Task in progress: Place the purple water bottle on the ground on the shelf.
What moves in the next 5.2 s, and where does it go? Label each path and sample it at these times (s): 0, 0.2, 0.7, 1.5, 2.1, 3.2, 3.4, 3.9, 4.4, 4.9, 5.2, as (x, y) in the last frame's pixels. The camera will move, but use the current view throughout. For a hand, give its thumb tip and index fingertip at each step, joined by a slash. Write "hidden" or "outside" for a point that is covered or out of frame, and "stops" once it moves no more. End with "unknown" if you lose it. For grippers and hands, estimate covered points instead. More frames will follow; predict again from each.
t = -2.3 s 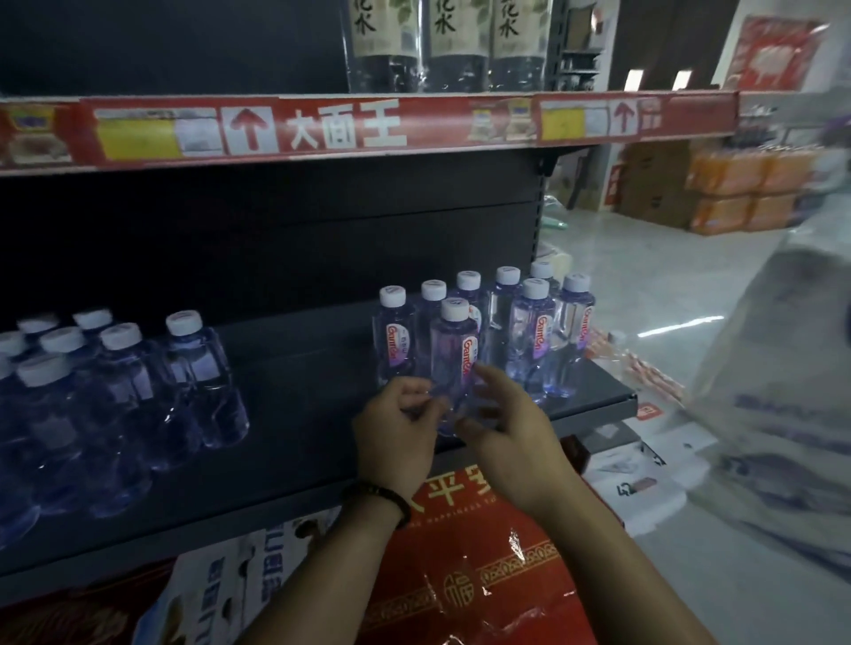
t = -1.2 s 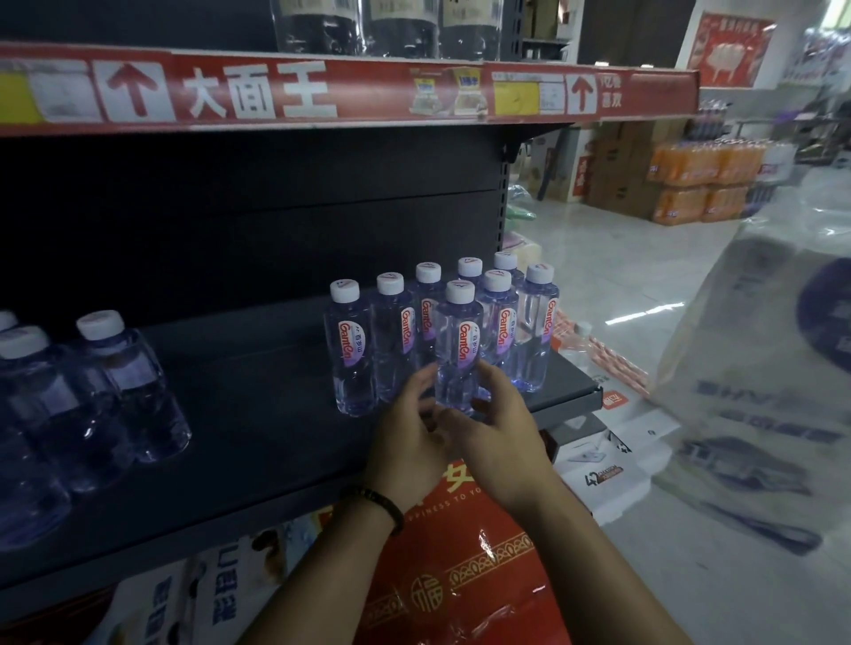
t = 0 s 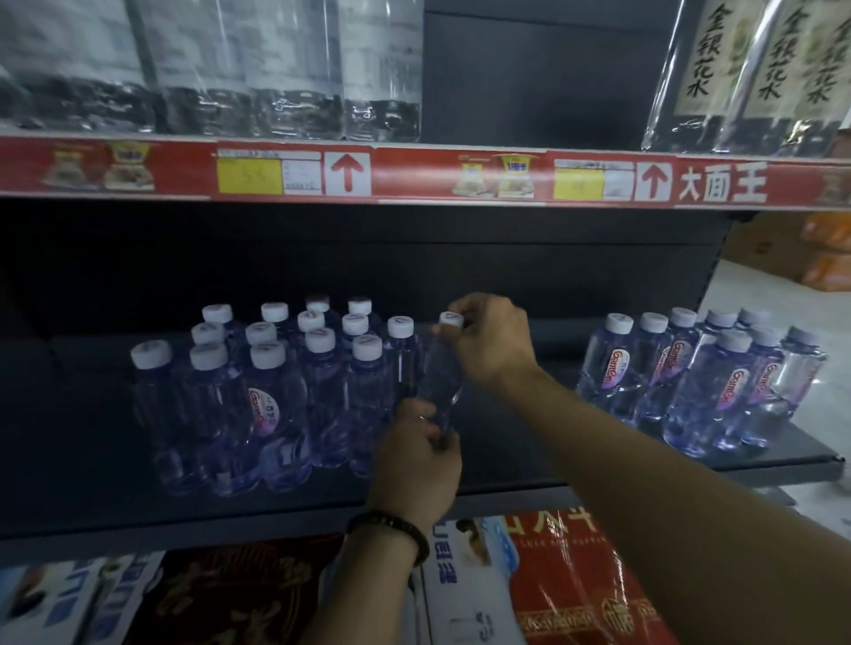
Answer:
purple water bottle: (443, 372) (468, 377) (523, 398) (660, 399) (666, 387) stops
purple water bottle: (368, 406) (368, 406) (368, 406) (368, 406) (368, 406) (368, 407) (375, 408) (432, 406) (558, 401) (630, 405) (628, 400)
left hand: (448, 425)/(435, 404) (464, 428)/(447, 404) (525, 415)/(521, 400) (656, 431)/(644, 412) (627, 437)/(621, 418) (392, 468)/(371, 415) (389, 458)/(371, 433) (450, 447)/(425, 426) (579, 427)/(556, 407) (655, 428)/(626, 410) (655, 421)/(622, 401)
right hand: (435, 328)/(446, 318) (477, 325)/(472, 309) (548, 362)/(529, 330) (718, 398)/(700, 331) (710, 382)/(707, 319) (380, 404)/(365, 331) (395, 400)/(374, 334) (455, 393)/(437, 327) (591, 403)/(589, 328) (682, 420)/(680, 331) (675, 422)/(680, 330)

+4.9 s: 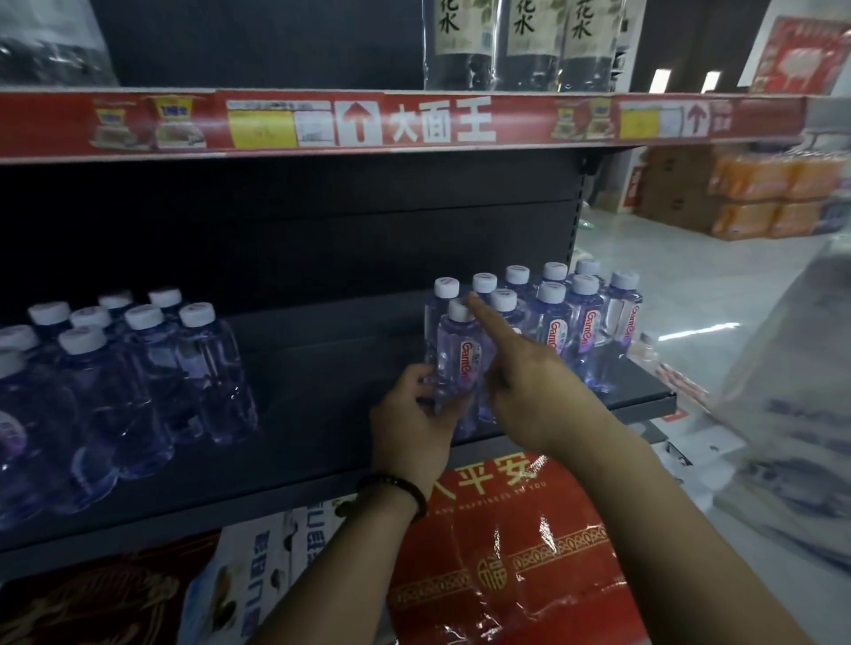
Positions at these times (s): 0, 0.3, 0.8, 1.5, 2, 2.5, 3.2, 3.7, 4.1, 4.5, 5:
purple water bottle: (217, 374) (217, 374) (217, 374) (221, 367) (334, 359) (390, 338) stops
purple water bottle: (40, 432) (40, 432) (40, 432) (40, 432) (40, 432) (40, 432) (40, 432) (40, 432) (40, 432) (40, 426) (24, 445)
left hand: (472, 388)/(450, 373) (475, 382)/(449, 365) (356, 392)/(338, 371) (232, 404)/(235, 374) (343, 387)/(338, 383) (372, 375)/(378, 375) (384, 367)/(380, 365) (113, 461)/(91, 446) (46, 477)/outside (26, 490)/(4, 454) (17, 478)/outside
right hand: (488, 377)/(477, 287) (483, 380)/(477, 286) (379, 368)/(371, 316) (255, 391)/(215, 351) (337, 373)/(329, 335) (356, 375)/(382, 338) (359, 376)/(369, 367) (156, 444)/(138, 419) (51, 472)/(70, 414) (28, 482)/(38, 436) (32, 476)/(6, 473)

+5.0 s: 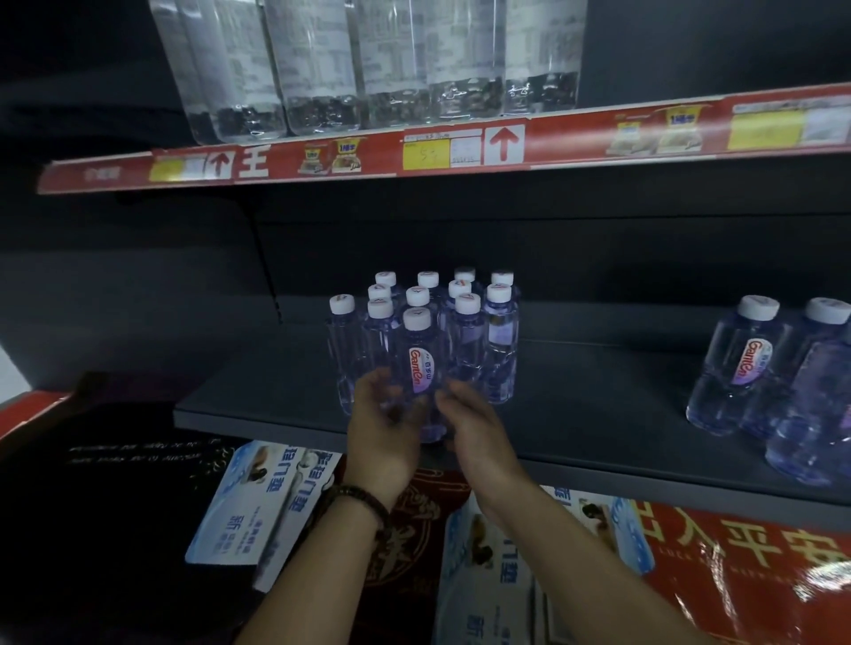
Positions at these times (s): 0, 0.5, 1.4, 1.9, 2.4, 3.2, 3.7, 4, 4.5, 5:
purple water bottle: (422, 372) (521, 360) (850, 389) (840, 391) stops
purple water bottle: (468, 344) (468, 344) (468, 344) (468, 344) (468, 344) (520, 368) (637, 362) (671, 355) stops
left hand: (422, 394)/(401, 372) (514, 381)/(509, 352) (772, 408)/(761, 377) (685, 406)/(682, 379) (459, 381)/(449, 344) (514, 397)/(507, 376) (627, 390)/(625, 373) (660, 383)/(654, 360) (646, 383)/(644, 357) (476, 376)/(473, 354)
right hand: (436, 396)/(425, 389) (528, 386)/(516, 363) (761, 429)/(799, 416) (725, 411)/(722, 398) (513, 414)/(499, 383) (527, 408)/(518, 376) (645, 438)/(647, 381) (675, 452)/(680, 403) (670, 445)/(664, 401) (526, 389)/(523, 361)

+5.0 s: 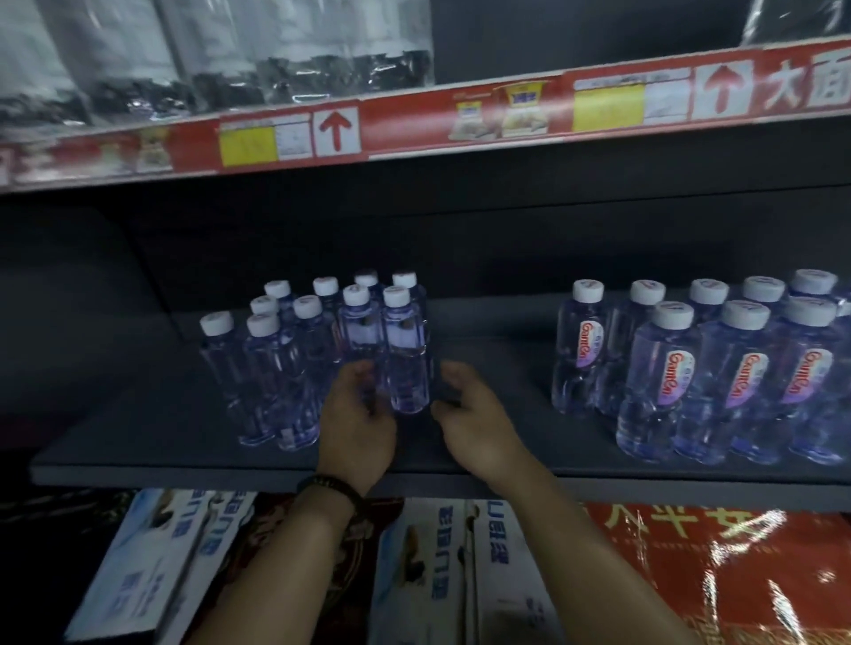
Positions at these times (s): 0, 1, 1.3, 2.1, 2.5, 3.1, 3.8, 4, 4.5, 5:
purple water bottle: (404, 350) (500, 373) (553, 377) (599, 374) stops
purple water bottle: (282, 383) (282, 383) (282, 383) (282, 383) (282, 383) (278, 377) (377, 382) (423, 373) (525, 347) (535, 345)
left hand: (380, 389)/(376, 364) (505, 406)/(498, 383) (553, 414)/(540, 386) (559, 411)/(556, 388) (358, 399)/(364, 379) (280, 402)/(259, 378) (400, 411)/(376, 377) (433, 405)/(427, 373) (534, 380)/(517, 355) (543, 379)/(525, 352)
right hand: (432, 398)/(428, 368) (515, 451)/(490, 421) (568, 475)/(557, 409) (576, 440)/(581, 412) (422, 402)/(417, 380) (301, 424)/(297, 380) (399, 440)/(387, 400) (447, 435)/(419, 391) (524, 446)/(514, 385) (533, 451)/(521, 398)

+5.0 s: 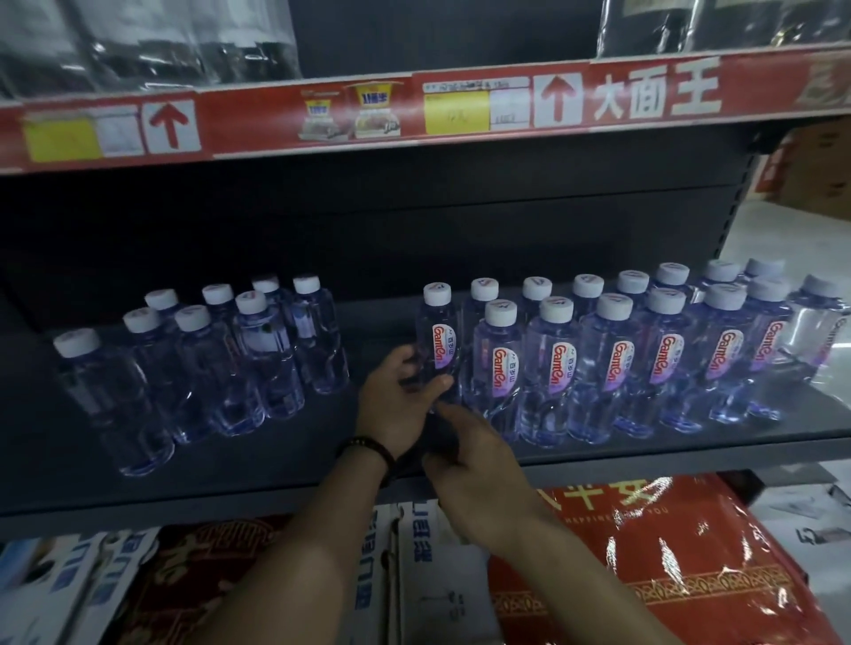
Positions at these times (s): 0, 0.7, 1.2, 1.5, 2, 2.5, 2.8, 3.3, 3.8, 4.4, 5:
purple water bottle: (113, 403) (100, 397) (129, 399) (159, 410) (326, 387) (441, 376) (449, 376) stops
purple water bottle: (269, 356) (269, 356) (269, 356) (269, 356) (269, 356) (269, 356) (269, 356) (269, 356) (263, 354) (272, 369) (341, 356)
left hand: (448, 377)/(432, 351) (104, 416)/(39, 406) (133, 427)/(114, 405) (173, 446)/(137, 431) (318, 437)/(318, 411) (434, 420)/(424, 400) (445, 420)/(434, 400) (241, 400)/(222, 397) (228, 416)/(237, 383) (249, 412)/(249, 375) (348, 402)/(346, 373)
right hand: (435, 450)/(424, 398) (248, 479)/(246, 438) (162, 490)/(171, 444) (179, 471)/(200, 419) (305, 461)/(315, 405) (422, 457)/(434, 400) (425, 460)/(443, 398) (319, 457)/(319, 431) (264, 406)/(261, 380) (274, 419)/(285, 388) (337, 418)/(345, 386)

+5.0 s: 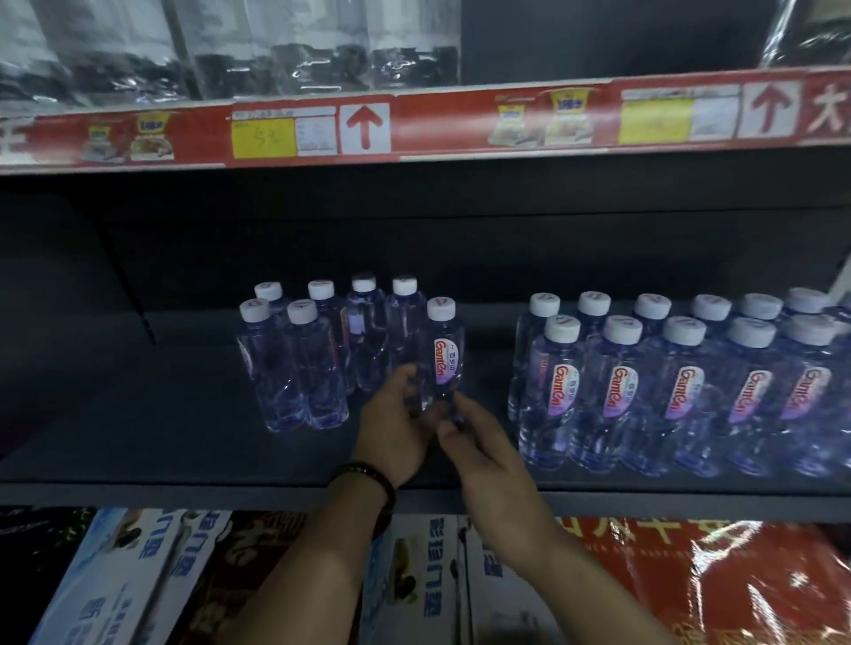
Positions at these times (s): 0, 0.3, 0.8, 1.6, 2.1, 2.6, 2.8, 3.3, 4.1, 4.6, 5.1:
purple water bottle: (441, 360) (473, 354) (488, 353) stops
purple water bottle: (406, 328) (406, 328) (406, 328) (400, 338) (392, 352) (414, 372) (435, 380) (494, 389) (499, 383) stops
purple water bottle: (367, 332) (367, 332) (367, 332) (367, 332) (367, 332) (367, 332) (367, 332) (367, 332) (367, 332) (362, 334) (376, 350)
left hand: (441, 407)/(443, 378) (474, 396)/(466, 367) (470, 404)/(472, 374) (374, 404)/(378, 354) (379, 406)/(387, 354) (425, 413)/(418, 383) (440, 422)/(432, 393) (491, 426)/(480, 398) (373, 431)/(382, 419) (344, 434)/(347, 418) (343, 428)/(346, 413)
right hand: (444, 423)/(446, 391) (467, 426)/(468, 386) (475, 423)/(477, 382) (382, 392)/(393, 360) (381, 401)/(386, 365) (391, 428)/(408, 397) (411, 461)/(436, 406) (468, 473)/(499, 407) (390, 431)/(389, 388) (351, 363)/(383, 344) (351, 381)/(382, 363)

